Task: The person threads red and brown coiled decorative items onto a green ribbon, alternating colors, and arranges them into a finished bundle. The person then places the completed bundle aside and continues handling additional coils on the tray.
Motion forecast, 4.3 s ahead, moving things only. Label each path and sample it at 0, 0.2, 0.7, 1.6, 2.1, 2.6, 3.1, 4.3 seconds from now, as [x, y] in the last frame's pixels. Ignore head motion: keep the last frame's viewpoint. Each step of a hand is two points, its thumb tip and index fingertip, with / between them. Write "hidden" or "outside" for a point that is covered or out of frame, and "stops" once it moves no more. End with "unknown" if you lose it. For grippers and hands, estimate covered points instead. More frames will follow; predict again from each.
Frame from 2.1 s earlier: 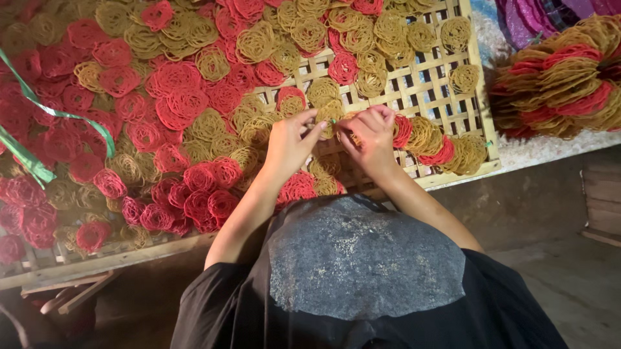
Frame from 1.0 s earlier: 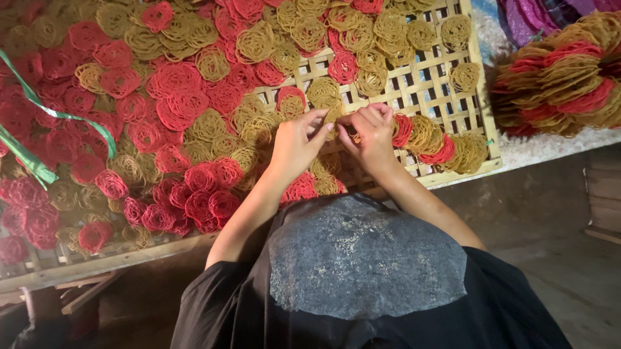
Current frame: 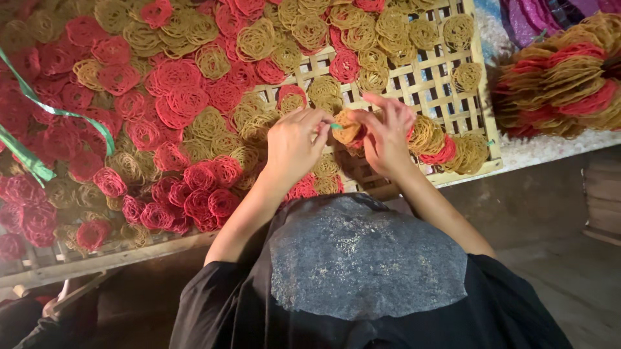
brown coil: [324, 92] [324, 92] [327, 93] [325, 117] [333, 115] [339, 118] [341, 118] [339, 129]
left hand: [329, 125]/[329, 120] [334, 123]/[324, 116] [326, 115]/[320, 75] [316, 115]/[328, 106] [327, 125]/[332, 104] [329, 130]/[333, 108] [332, 133]/[335, 108] [332, 126]/[332, 123]
right hand: [370, 134]/[354, 117] [334, 132]/[341, 113] [364, 111]/[361, 107] [336, 129]/[337, 123] [336, 130]/[343, 128] [335, 132]/[345, 130] [334, 132]/[344, 131] [344, 128]/[344, 121]

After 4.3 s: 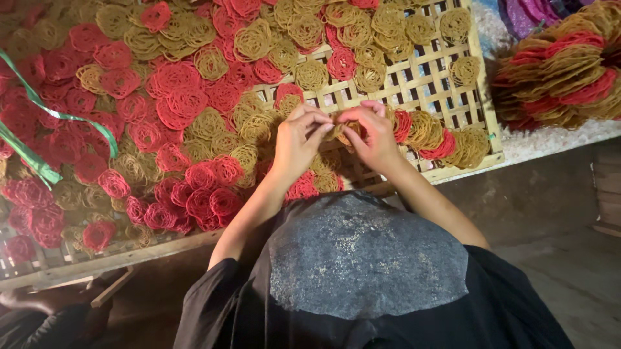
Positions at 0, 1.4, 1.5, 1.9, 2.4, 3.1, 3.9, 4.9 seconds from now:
brown coil: [252, 41] [252, 41] [252, 41] [254, 42] [256, 44] [317, 118] [330, 119] [340, 125]
left hand: [330, 126]/[330, 122] [295, 125]/[299, 126] [299, 125]/[305, 123] [324, 132]/[321, 130] [263, 50]/[259, 31] [305, 115]/[315, 104] [320, 123]/[327, 104] [321, 128]/[317, 121]
right hand: [342, 128]/[342, 120] [362, 143]/[341, 122] [364, 145]/[348, 123] [328, 132]/[331, 126] [359, 124]/[358, 122] [328, 129]/[332, 125] [329, 131]/[336, 128] [354, 127]/[343, 120]

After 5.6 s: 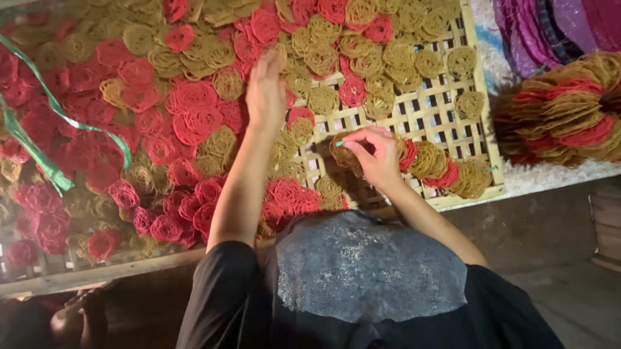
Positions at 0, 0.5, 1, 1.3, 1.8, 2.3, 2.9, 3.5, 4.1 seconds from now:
brown coil: [275, 57] [323, 114] [334, 119] [336, 120] [335, 131] [344, 141] [338, 143] [341, 143] hidden
red coil: [254, 90] [254, 90] [254, 90] [254, 90] [254, 90] [254, 90] [281, 105] [304, 118] [331, 132]
left hand: [275, 81]/[277, 54] [312, 119]/[317, 111] [328, 134]/[326, 119] [330, 136]/[329, 121] [325, 134]/[333, 126] [331, 132]/[330, 130] [283, 106]/[283, 92] [292, 110]/[289, 108] [322, 133]/[322, 129]
right hand: [348, 143]/[348, 143] [345, 128]/[347, 128] [342, 129]/[348, 129] [341, 131]/[346, 130] [342, 132]/[346, 132] [362, 137]/[354, 133] [345, 135]/[347, 135] [335, 139]/[339, 138] [333, 136]/[337, 134]

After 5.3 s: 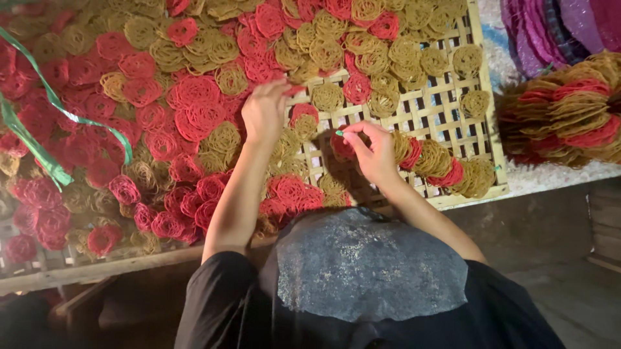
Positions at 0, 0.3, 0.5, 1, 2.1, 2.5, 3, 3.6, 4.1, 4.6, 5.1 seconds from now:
green ribbon strung with red and brown coils: [414, 155] [412, 151] [412, 150] [409, 147] [411, 154] [408, 148] [408, 149] [414, 144] [425, 141] [415, 138] [417, 139]
red coil: [291, 91] [318, 115] [327, 120] [335, 132] [339, 143] [338, 143] hidden hidden hidden hidden hidden
red coil: [259, 68] [259, 68] [259, 68] [259, 68] [270, 62] [320, 127] [334, 137] [345, 132] [379, 120] [358, 133] [367, 134]
left hand: [287, 95]/[288, 87] [312, 118]/[311, 109] [322, 129]/[320, 119] [322, 133]/[326, 126] [262, 72]/[258, 63] [310, 126]/[308, 119] [320, 136]/[324, 124] [321, 133]/[320, 130] [335, 137]/[341, 127] [331, 130]/[334, 130] [344, 128]/[344, 133]
right hand: [347, 135]/[346, 136] [340, 131]/[342, 131] [337, 132]/[340, 131] [338, 134]/[339, 126] [347, 133]/[347, 133] [335, 132]/[336, 131] [334, 136]/[336, 132] [353, 141]/[348, 127] [346, 132]/[352, 130] [501, 161]/[501, 147] [495, 160]/[501, 157]

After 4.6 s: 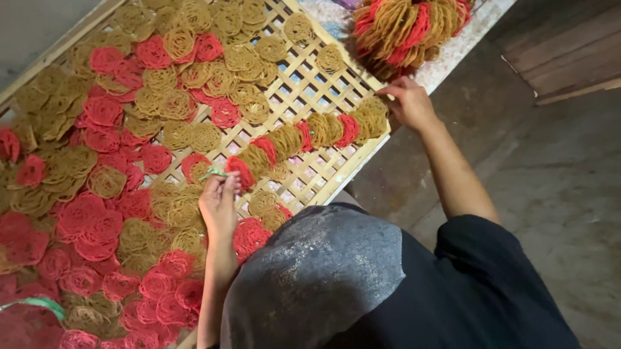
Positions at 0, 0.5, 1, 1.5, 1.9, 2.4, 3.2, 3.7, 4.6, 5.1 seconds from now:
green ribbon strung with red and brown coils: [306, 136] [306, 136] [309, 138] [292, 67] [280, 92] [309, 146] [300, 156] [303, 155] stops
red coil: [238, 174] [243, 172] [297, 107] [234, 27] [215, 69] [250, 179] [253, 183] stops
left hand: [231, 178]/[235, 176] [233, 173]/[238, 176] [266, 71]/[265, 78] outside [127, 42]/[143, 44] [206, 169]/[214, 170] [230, 194]/[232, 190] stops
right hand: [389, 104]/[380, 93] [386, 105]/[388, 101] [362, 110]/[360, 109] [366, 95]/[361, 77] [364, 104]/[365, 99] [387, 92]/[387, 93] [347, 153]/[336, 122] [353, 149]/[338, 121] [356, 149]/[346, 120] [353, 149]/[343, 114]

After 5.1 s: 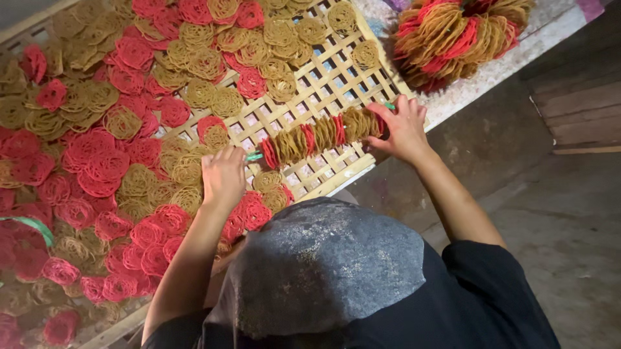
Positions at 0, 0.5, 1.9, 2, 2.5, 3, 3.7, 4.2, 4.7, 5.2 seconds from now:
green ribbon strung with red and brown coils: [320, 135] [316, 130] [323, 138] [316, 134] [334, 87] [324, 124] [322, 126] [320, 131] stops
red coil: [268, 153] [273, 144] [309, 120] [306, 104] [319, 43] [267, 140] [264, 127] [257, 134] hidden hidden
left hand: [242, 161]/[242, 158] [239, 150]/[249, 155] [291, 84]/[301, 79] [295, 57]/[310, 63] [290, 27]/[305, 37] [233, 143]/[239, 149] [227, 148]/[231, 138] [239, 156]/[243, 157] [229, 166]/[223, 153] [232, 162]/[229, 157]
right hand: [369, 144]/[368, 106] [362, 132]/[359, 102] [376, 108]/[381, 83] [367, 115]/[369, 92] [392, 94]/[386, 90] [402, 89]/[393, 85] [408, 88]/[412, 73] [243, 155]/[240, 147] [247, 155]/[245, 151] [251, 156]/[247, 152]

